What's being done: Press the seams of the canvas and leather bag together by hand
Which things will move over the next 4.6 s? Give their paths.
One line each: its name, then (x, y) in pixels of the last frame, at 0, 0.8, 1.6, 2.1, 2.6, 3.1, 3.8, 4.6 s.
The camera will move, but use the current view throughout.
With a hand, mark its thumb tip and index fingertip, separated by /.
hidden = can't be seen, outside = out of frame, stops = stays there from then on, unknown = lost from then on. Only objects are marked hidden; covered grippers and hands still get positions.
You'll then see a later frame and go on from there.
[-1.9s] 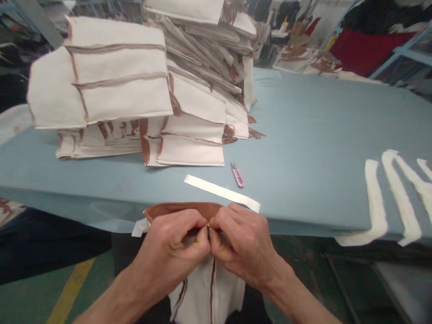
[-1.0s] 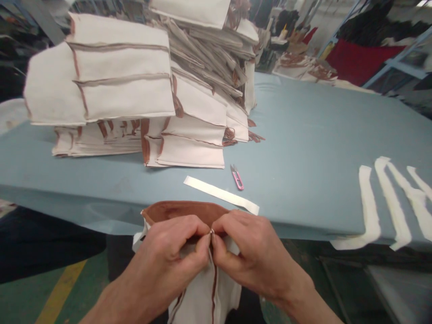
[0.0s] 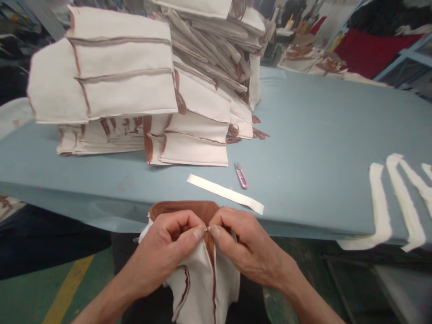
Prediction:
cream canvas bag with brown leather trim: (201, 266) (199, 284) (205, 276) (200, 278) (191, 284) (192, 284) (193, 286) (199, 287)
left hand: (206, 230)/(197, 247) (194, 243)/(190, 258) (208, 238)/(206, 254) (200, 241)/(199, 258) (190, 262)/(185, 272) (181, 269)/(176, 280) (182, 261)/(178, 277) (184, 269)/(183, 287)
right hand: (212, 228)/(219, 246) (212, 246)/(213, 255) (221, 230)/(219, 239) (216, 232)/(220, 249) (215, 247)/(207, 258) (197, 269)/(201, 271) (208, 249)/(207, 267) (209, 269)/(212, 269)

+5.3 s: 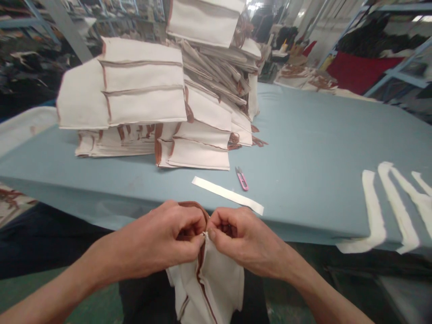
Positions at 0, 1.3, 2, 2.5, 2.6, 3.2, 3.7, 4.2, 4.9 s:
cream canvas bag with brown leather trim: (205, 272) (207, 266) (204, 268) (202, 270) (205, 271) (209, 253) (205, 262) (196, 269) (220, 253)
left hand: (194, 238)/(189, 248) (188, 240)/(199, 252) (193, 239)/(184, 256) (208, 246)/(192, 260) (207, 247)/(193, 260) (216, 231)/(192, 252) (205, 244)/(183, 258) (163, 237)/(143, 256) (215, 229)/(209, 240)
right hand: (212, 236)/(216, 244) (211, 244)/(211, 251) (218, 237)/(209, 248) (218, 240)/(212, 253) (220, 244)/(212, 254) (216, 228)/(229, 251) (206, 241)/(227, 260) (236, 247)/(247, 252) (229, 223)/(240, 233)

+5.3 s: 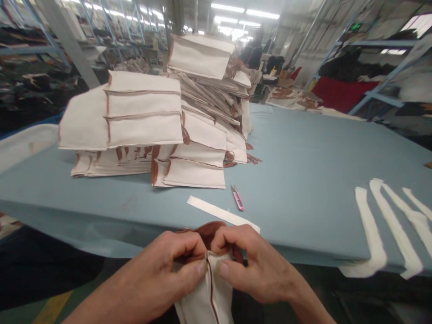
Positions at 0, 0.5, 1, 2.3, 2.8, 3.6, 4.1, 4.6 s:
cream canvas bag with brown leather trim: (208, 288) (201, 286) (199, 297) (189, 263) (193, 275) (196, 298) (193, 292) (195, 294)
left hand: (204, 265)/(195, 280) (209, 262)/(197, 276) (194, 259)/(192, 273) (191, 242)/(193, 266) (189, 255)/(193, 275) (185, 265)/(190, 285) (184, 262)/(186, 281) (189, 265)/(187, 289)
right hand: (217, 267)/(222, 268) (206, 264)/(223, 266) (206, 261)/(211, 270) (197, 246)/(202, 249) (205, 263)/(202, 268) (197, 269)/(203, 287) (197, 262)/(202, 281) (197, 264)/(209, 283)

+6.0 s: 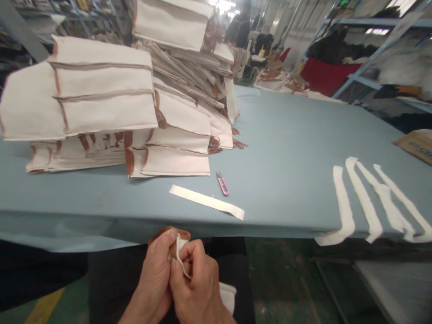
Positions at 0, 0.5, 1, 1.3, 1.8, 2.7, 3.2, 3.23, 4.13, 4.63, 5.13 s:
cream canvas bag with brown leather trim: (186, 265) (186, 244) (182, 239) (184, 236) (179, 233) (182, 239) (183, 240) (183, 239) (184, 234) (160, 258) (177, 271)
white tape strip: (207, 201) (207, 201) (200, 200) (201, 201) (206, 203) (207, 203) (217, 190) (220, 190) (308, 231) (216, 202) (203, 230)
left hand: (177, 232)/(183, 240) (179, 211)/(177, 225) (177, 207)/(181, 195) (177, 206)/(181, 195) (168, 201)/(169, 192) (173, 205)/(179, 195) (174, 204)/(179, 194) (174, 204)/(179, 194) (173, 199)/(176, 188) (216, 259)/(220, 250) (195, 236)/(201, 217)
right hand: (175, 261)/(178, 266) (204, 210)/(204, 210) (200, 199)/(202, 200) (209, 202)/(206, 202) (187, 195)/(189, 195) (190, 195)/(188, 199) (220, 180)/(218, 186) (225, 179)/(222, 185) (317, 212)/(320, 229) (252, 154)/(233, 175) (239, 202)/(223, 219)

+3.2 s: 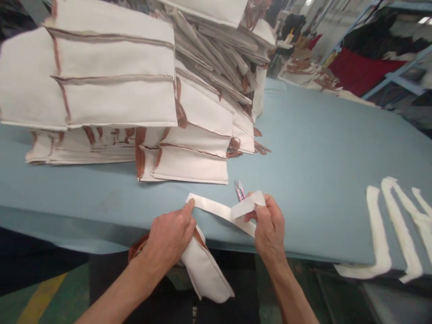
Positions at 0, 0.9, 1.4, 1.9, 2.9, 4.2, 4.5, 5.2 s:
cream canvas bag with brown leather trim: (196, 258) (197, 254) (172, 287) (197, 323) outside outside outside (174, 319)
white tape strip: (243, 208) (357, 282) (256, 245) (230, 268) (210, 287) (198, 276) (198, 275) (192, 306)
left hand: (187, 216)/(192, 202) (187, 213)/(189, 196) (239, 300)/(242, 286) (224, 286)/(224, 246) (228, 293)/(218, 304) outside/(195, 319) (189, 322)/(199, 314) outside/(161, 295)
right hand: (254, 199)/(248, 203) (389, 274)/(382, 290) (350, 211)/(301, 228) (304, 270)/(270, 280) (274, 267)/(271, 261) (201, 288)/(197, 291) (195, 284)/(195, 292) (192, 285)/(191, 301)

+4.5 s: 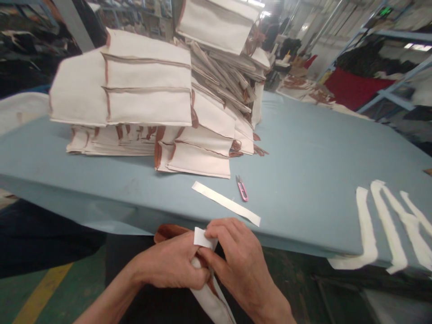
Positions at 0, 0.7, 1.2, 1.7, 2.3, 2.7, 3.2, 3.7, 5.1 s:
cream canvas bag with brown leather trim: (204, 284) (183, 281) (203, 268) (201, 262) (195, 262) (194, 260) (192, 255) (195, 261) (178, 268)
white tape strip: (206, 239) (199, 273) (221, 257) (226, 254) (217, 250) (215, 249) (213, 245) (217, 256) (192, 273)
left hand: (199, 271)/(207, 266) (177, 283)/(171, 267) (205, 244)/(191, 262) (211, 221)/(201, 250) (205, 220)/(197, 250) (203, 218)/(194, 248) (196, 218)/(191, 245) (204, 257)/(192, 264) (190, 268)/(192, 279)
right hand: (205, 239)/(205, 244) (200, 253)/(197, 271) (221, 245)/(221, 256) (209, 244)/(214, 260) (204, 241)/(210, 254) (201, 240)/(208, 254) (201, 236)/(207, 247) (198, 248)/(210, 258) (201, 247)/(192, 262)

